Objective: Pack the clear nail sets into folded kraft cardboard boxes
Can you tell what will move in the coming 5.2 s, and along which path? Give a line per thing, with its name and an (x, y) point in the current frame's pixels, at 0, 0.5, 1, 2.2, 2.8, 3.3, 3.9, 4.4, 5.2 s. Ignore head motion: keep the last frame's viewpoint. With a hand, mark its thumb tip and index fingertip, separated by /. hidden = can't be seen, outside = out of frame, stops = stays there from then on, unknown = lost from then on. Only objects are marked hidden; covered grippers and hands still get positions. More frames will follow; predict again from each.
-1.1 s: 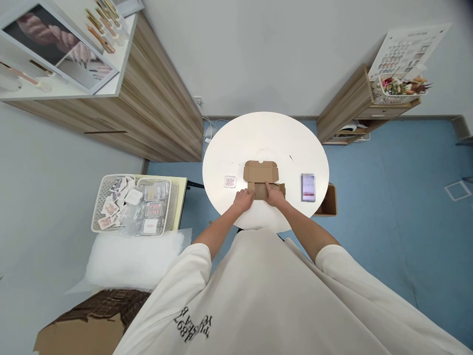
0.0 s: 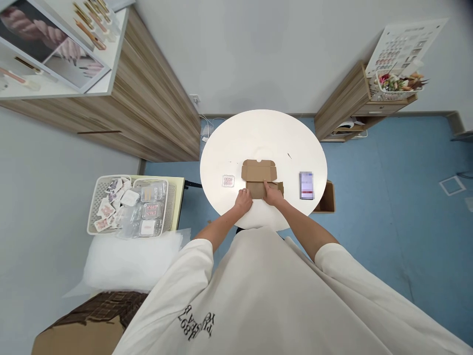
left hand: (252, 201)/(251, 197) (249, 199)/(253, 183) (248, 197)/(253, 185) (247, 197)/(252, 185) (247, 197)/(252, 185) (246, 197)/(252, 185) (248, 198)/(253, 185) (247, 198)/(253, 185) (229, 185)/(222, 181)
right hand: (264, 198)/(265, 179) (263, 198)/(265, 180) (279, 198)/(280, 186) (274, 195)/(271, 186) (269, 193)/(270, 195) (271, 192)/(272, 194) (270, 192)/(272, 190) (265, 201)/(269, 183) (265, 200)/(268, 183)

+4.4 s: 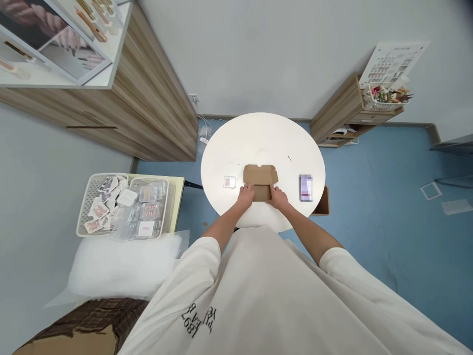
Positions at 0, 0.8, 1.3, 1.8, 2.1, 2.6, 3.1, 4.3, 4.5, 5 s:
kraft cardboard mailer box: (260, 182) (259, 183) (260, 182) (258, 173) (252, 162) (234, 153) stops
left hand: (249, 199)/(255, 186) (231, 186)/(224, 182) (242, 195)/(243, 191) (247, 195)/(249, 189) (243, 188)/(245, 178) (230, 185)/(229, 174) (227, 189)/(226, 178) (166, 274)/(164, 266) (148, 277)/(149, 269) (144, 271)/(144, 263)
right hand: (267, 202)/(270, 185) (267, 202)/(270, 185) (266, 202)/(270, 185) (261, 194)/(267, 179) (255, 180)/(261, 167) (241, 173)/(245, 158) (247, 182)/(252, 173) (192, 259)/(193, 249) (177, 267)/(179, 258) (170, 268)/(173, 260)

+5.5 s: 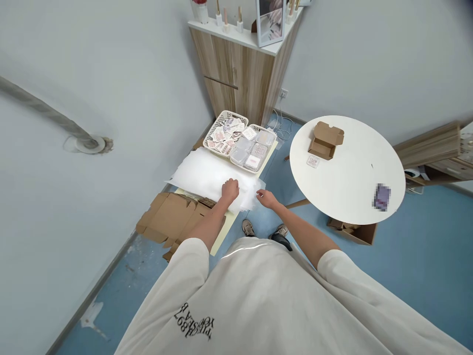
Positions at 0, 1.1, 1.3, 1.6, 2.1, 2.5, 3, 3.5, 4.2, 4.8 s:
bubble wrap sheet: (217, 180) (221, 183) (238, 184) (270, 186) (319, 191) (320, 192) (317, 188) (341, 184) (347, 182) (340, 181)
left hand: (237, 187)/(237, 188) (255, 189)/(255, 189) (272, 190)/(273, 187) (299, 190)/(299, 184) (328, 193)/(326, 186) (325, 192)/(325, 185) (324, 190)/(322, 181) (363, 184)/(377, 172) (344, 189)/(350, 185) (331, 193)/(333, 192)
right hand: (258, 195)/(256, 193) (264, 186)/(265, 190) (288, 185)/(286, 186) (322, 184)/(320, 184) (356, 190)/(353, 191) (347, 195)/(342, 189) (343, 196)/(339, 190) (351, 201)/(347, 195) (351, 202)/(348, 197) (348, 204)/(344, 197)

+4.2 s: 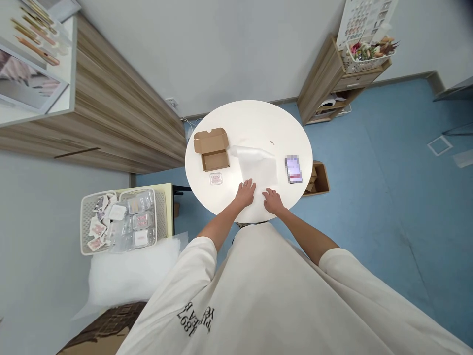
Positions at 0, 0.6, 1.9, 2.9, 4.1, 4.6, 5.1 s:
clear nail set case: (216, 178) (216, 178) (235, 189) (256, 193) hidden hidden hidden
left hand: (251, 195)/(256, 184) (244, 205)/(247, 200) (232, 196)/(232, 187) (250, 193)/(250, 189) (254, 201)/(257, 193) (252, 198)/(253, 195) (250, 199)/(257, 191)
right hand: (266, 201)/(263, 194) (264, 204)/(261, 197) (260, 201)/(256, 195) (266, 203)/(264, 203) (264, 201)/(259, 194) (261, 197)/(258, 196) (259, 189)/(259, 187)

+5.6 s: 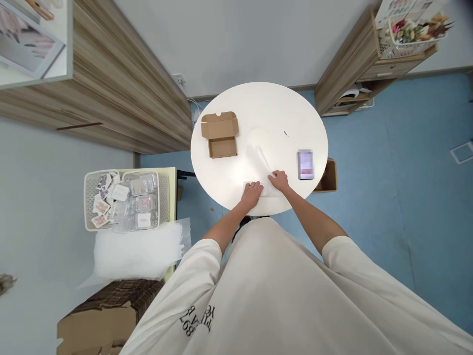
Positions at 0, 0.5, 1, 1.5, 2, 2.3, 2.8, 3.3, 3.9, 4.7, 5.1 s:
bubble wrap sheet: (261, 172) (262, 166) (262, 170) (262, 163) (261, 162) (261, 163) (258, 163) (252, 166) (253, 166) (259, 164) (260, 164)
left hand: (255, 194)/(262, 189) (255, 195)/(261, 190) (260, 195)/(262, 189) (257, 181)/(260, 179) (257, 185)/(263, 174) (258, 187)/(267, 177) (257, 186)/(263, 171) (246, 182)/(240, 177) (252, 180)/(245, 177) (256, 182)/(260, 173) (255, 185)/(263, 177)
right hand: (269, 176)/(273, 175) (274, 167)/(275, 161) (267, 197)/(264, 187) (268, 182)/(269, 174) (273, 179)/(279, 175) (271, 179)/(278, 176) (268, 181)/(270, 175) (262, 182)/(261, 175) (261, 183)/(260, 176) (267, 186)/(261, 179) (268, 189)/(262, 180)

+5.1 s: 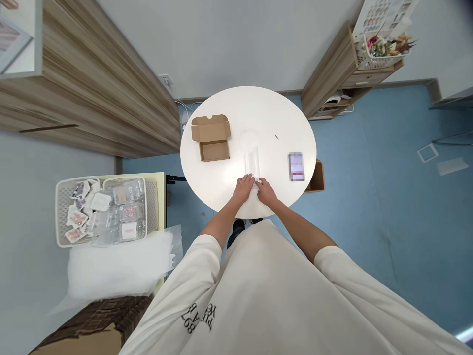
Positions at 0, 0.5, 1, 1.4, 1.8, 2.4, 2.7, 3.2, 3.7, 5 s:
kraft cardboard mailer box: (212, 138) (212, 138) (212, 138) (212, 138) (212, 138) (212, 138) (212, 138) (212, 138) (213, 138) (246, 164)
bubble wrap sheet: (253, 167) (251, 181) (249, 178) (249, 177) (249, 177) (251, 182) (249, 183) (232, 164) (227, 146) (241, 174)
left hand: (249, 189)/(256, 180) (251, 204)/(254, 194) (247, 188)/(247, 182) (248, 193)/(247, 181) (249, 192)/(247, 179) (250, 195)/(247, 184) (249, 194)/(247, 183) (228, 180)/(231, 172) (204, 162)/(208, 158) (229, 158)/(228, 153)
right hand: (262, 192)/(256, 183) (260, 200)/(256, 198) (257, 188)/(254, 187) (255, 179)/(255, 173) (256, 180)/(255, 175) (256, 187)/(255, 182) (255, 185)/(256, 181) (242, 169)/(243, 162) (238, 156)/(240, 149) (263, 159)/(262, 158)

